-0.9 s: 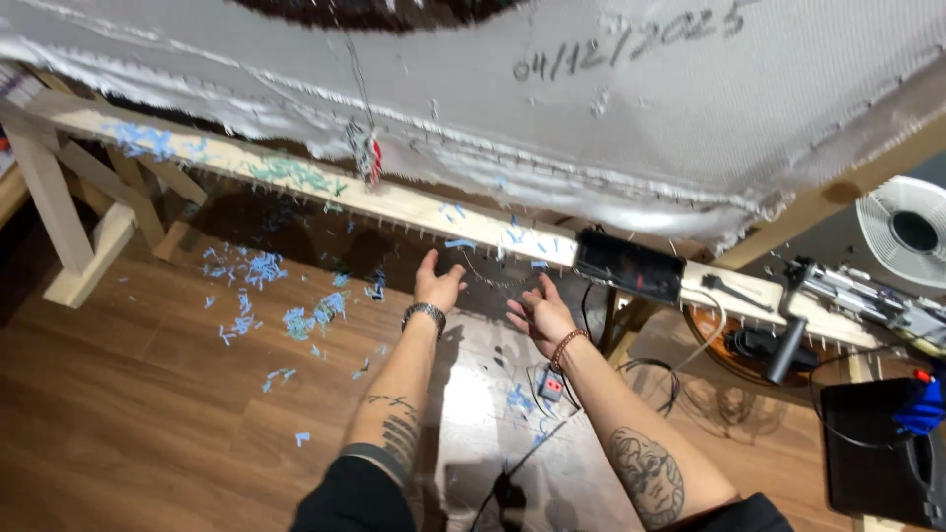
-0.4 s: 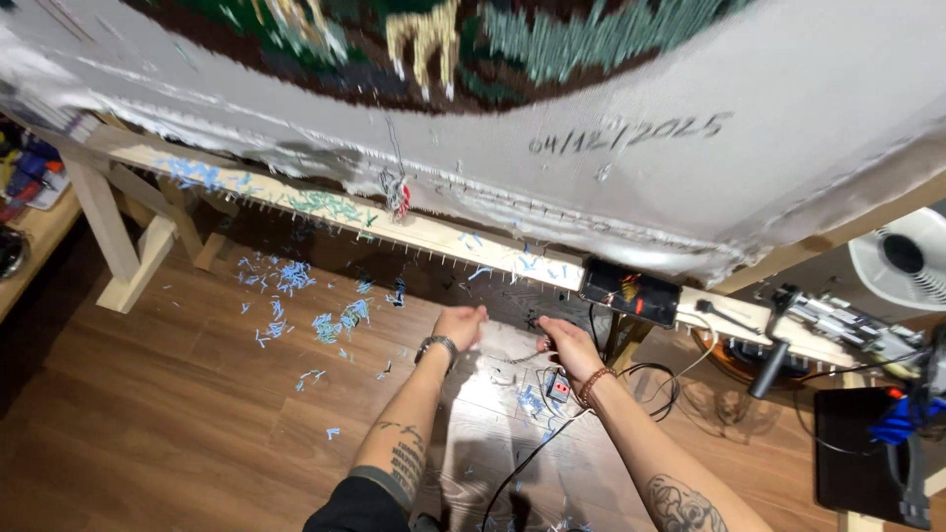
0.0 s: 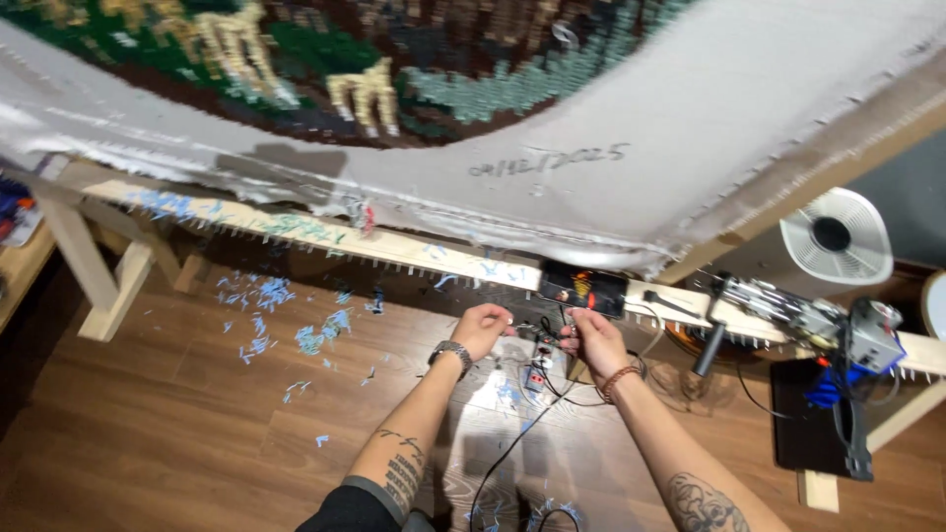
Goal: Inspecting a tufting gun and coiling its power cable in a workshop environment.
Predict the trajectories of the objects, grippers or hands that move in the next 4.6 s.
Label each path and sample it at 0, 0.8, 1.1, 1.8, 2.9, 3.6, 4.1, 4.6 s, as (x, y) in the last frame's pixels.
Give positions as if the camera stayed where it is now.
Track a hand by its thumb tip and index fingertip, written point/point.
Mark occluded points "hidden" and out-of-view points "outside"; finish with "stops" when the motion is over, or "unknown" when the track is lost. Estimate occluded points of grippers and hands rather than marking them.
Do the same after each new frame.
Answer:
thin dark wire strand: (535, 335) (716, 409) (703, 389) (690, 389) (691, 384) (693, 387) (700, 392) (700, 392)
left hand: (509, 321)/(514, 319) (704, 382)/(709, 371) (691, 375)/(696, 364) (659, 358)/(658, 353) (660, 334)/(665, 335) (676, 347)/(673, 333) (676, 369)/(673, 347) (645, 434)/(639, 413)
right hand: (574, 313)/(567, 312) (766, 383)/(764, 378) (733, 364)/(734, 358) (731, 349)/(732, 345) (731, 350)/(734, 341) (725, 372)/(727, 362) (724, 403)/(727, 395) (710, 485)/(707, 478)

